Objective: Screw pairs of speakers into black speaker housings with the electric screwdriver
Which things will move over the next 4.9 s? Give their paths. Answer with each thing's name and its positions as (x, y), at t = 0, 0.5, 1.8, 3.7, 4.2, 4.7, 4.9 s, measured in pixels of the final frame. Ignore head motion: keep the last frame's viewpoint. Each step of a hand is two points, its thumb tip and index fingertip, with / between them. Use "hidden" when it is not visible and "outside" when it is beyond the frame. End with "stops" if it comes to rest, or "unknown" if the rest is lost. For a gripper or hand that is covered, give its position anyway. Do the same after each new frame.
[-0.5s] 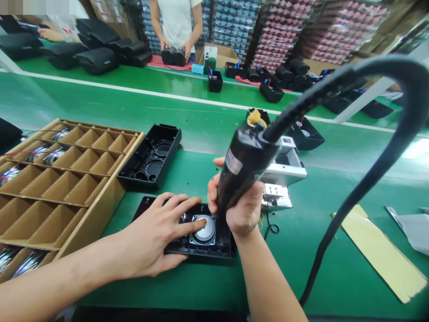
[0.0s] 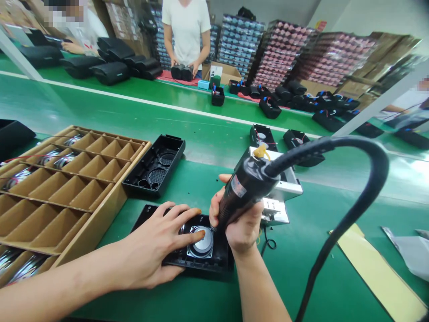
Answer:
black electric screwdriver: (244, 188) (420, 201) (267, 209) (204, 190) (285, 205) (364, 194) (400, 189)
left hand: (177, 261)/(205, 236) (167, 260)/(186, 236) (174, 278)/(201, 247) (176, 271)/(201, 245) (176, 274)/(199, 249) (173, 243)/(180, 236) (169, 243)/(183, 233)

